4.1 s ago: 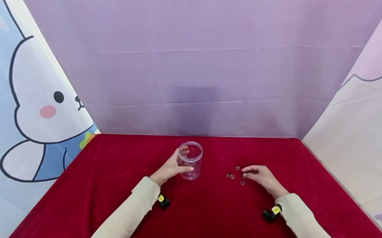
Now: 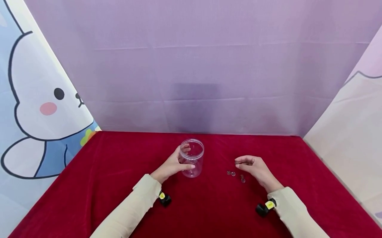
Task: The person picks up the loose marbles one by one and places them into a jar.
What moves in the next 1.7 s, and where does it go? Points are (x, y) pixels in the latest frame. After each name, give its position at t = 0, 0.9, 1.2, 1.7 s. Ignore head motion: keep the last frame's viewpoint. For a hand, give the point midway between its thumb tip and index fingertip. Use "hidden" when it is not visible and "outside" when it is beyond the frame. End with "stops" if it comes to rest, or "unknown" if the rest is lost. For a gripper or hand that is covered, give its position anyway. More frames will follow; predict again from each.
clear glass marble: (237, 163) (226, 156) (222, 154) (217, 152)
right hand: (235, 164) (223, 157) (220, 155) (215, 152)

